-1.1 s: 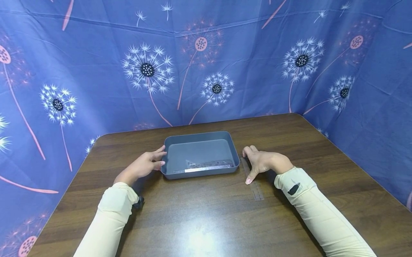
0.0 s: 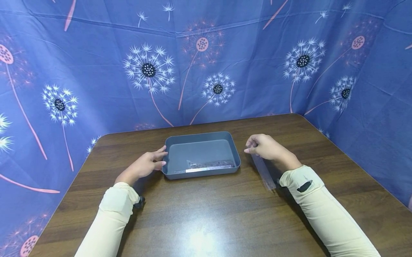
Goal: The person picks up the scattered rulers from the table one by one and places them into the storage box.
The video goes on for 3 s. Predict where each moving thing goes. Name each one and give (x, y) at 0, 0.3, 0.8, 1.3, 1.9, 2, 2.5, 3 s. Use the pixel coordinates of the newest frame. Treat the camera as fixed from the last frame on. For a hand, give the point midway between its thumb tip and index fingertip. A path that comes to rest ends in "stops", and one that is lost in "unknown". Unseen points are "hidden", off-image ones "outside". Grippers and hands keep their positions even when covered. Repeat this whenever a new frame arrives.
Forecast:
clear plastic ruler: (263, 170) (263, 162) (248, 153) (230, 143) (215, 156) (214, 157) (209, 163) (207, 165)
right hand: (251, 150) (254, 138) (257, 127) (252, 133) (239, 148) (239, 150) (234, 161) (233, 165)

